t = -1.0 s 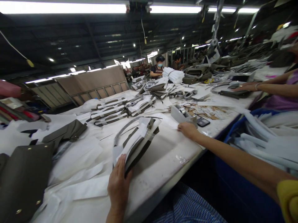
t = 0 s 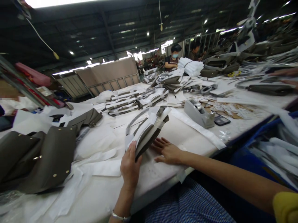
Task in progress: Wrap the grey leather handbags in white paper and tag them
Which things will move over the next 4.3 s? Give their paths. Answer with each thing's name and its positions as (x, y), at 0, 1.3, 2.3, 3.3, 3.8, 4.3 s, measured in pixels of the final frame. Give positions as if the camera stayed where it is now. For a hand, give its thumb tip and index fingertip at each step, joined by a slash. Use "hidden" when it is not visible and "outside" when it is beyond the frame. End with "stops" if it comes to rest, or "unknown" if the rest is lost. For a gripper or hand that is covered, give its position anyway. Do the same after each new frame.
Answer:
grey leather handbag with white paper wrapping: (147, 130) (167, 145) (168, 142) (166, 145) (168, 141) (170, 143)
thin white paper strip: (171, 162) (167, 183) stops
left hand: (138, 154)/(135, 142) (164, 164)/(168, 156) (163, 164)/(164, 155) (157, 166)/(161, 154) (157, 166)/(162, 155) (160, 164)/(162, 152)
right hand: (155, 160)/(151, 145) (140, 133)/(143, 134) (159, 150)/(152, 152) unknown

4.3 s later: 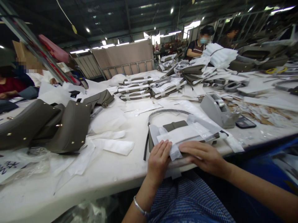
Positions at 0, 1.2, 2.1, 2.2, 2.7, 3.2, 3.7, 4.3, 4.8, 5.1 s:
grey leather handbag with white paper wrapping: (182, 135) (183, 134) (179, 135) (178, 134) (178, 134) (175, 137) (181, 135) (181, 133) stops
thin white paper strip: (176, 172) (176, 172) (160, 116) (158, 114) (156, 111) (160, 126) (174, 158) (176, 158) (176, 157) (178, 159)
right hand: (186, 159)/(179, 150) (180, 153)/(172, 151) (160, 101)/(159, 103) (157, 98)/(156, 101) (151, 95)/(152, 98) (163, 122)/(161, 123) (182, 165)/(173, 162) (174, 153)/(171, 145) (174, 150)/(170, 145) (175, 151)/(171, 146)

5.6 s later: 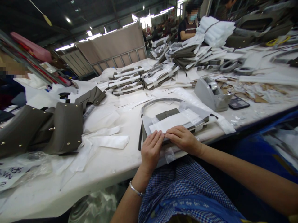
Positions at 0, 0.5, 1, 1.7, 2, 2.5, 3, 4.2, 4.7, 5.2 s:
thin white paper strip: (169, 147) (169, 149) (168, 151) (168, 154) (164, 141) (164, 138) stops
left hand: (160, 142)/(165, 135) (161, 143)/(166, 136) (160, 144)/(166, 136) (162, 143)/(166, 136) (163, 143)/(165, 137) (160, 143)/(162, 142) (160, 144)/(163, 139) stops
right hand: (170, 138)/(164, 137) (169, 137)/(165, 137) (175, 156)/(166, 154) (175, 156)/(169, 157) (169, 140)/(164, 142) (162, 133)/(162, 134) (162, 133)/(161, 131) unknown

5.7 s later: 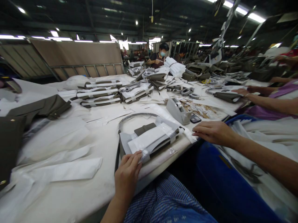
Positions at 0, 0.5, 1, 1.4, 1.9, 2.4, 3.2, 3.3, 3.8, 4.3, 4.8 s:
grey leather handbag with white paper wrapping: (149, 138) (148, 139) (146, 138) (145, 139) (141, 143) (145, 142) (144, 140) (145, 140) (143, 140) (144, 144) (144, 141)
piece of clear tape: (192, 133) (151, 150) (140, 151) (141, 150) (142, 149) (140, 147) (146, 155) (147, 157) (140, 154) (139, 148) (141, 146)
left hand: (139, 160)/(143, 154) (140, 162)/(142, 155) (140, 159)/(141, 156) (147, 162)/(142, 159) (145, 159)/(142, 158) stops
right hand: (195, 135)/(193, 133) (153, 159)/(158, 153) (146, 156)/(145, 152) (146, 156)/(146, 152) (149, 145)/(149, 150) (143, 145)/(141, 143) (154, 152)/(155, 160) (156, 158)/(157, 164) (148, 150)/(149, 157) (138, 143)/(140, 144) (137, 144)/(135, 138)

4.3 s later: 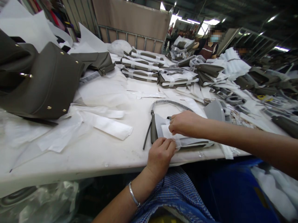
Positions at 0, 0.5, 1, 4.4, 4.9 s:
grey leather handbag with white paper wrapping: (182, 135) (182, 132) (186, 132) hidden (230, 106)
coiled grey shoulder strap: hidden (248, 108) (248, 108) (253, 102) (229, 121)
right hand: (175, 131)/(176, 133) (171, 132)/(169, 125) (174, 125)/(170, 120) (251, 100)/(250, 103) (253, 130)/(236, 126)

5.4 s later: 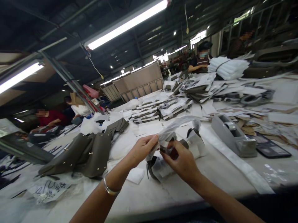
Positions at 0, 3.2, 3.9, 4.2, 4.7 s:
grey leather handbag with white paper wrapping: (179, 152) (182, 146) stops
coiled grey shoulder strap: (168, 141) (168, 136) stops
left hand: (159, 135)/(161, 144) (160, 130)/(161, 132) (163, 130)/(163, 133) stops
right hand: (162, 151)/(168, 150) (276, 136)/(277, 138) (264, 137)/(270, 137) (270, 136)/(277, 136) (266, 135)/(271, 135)

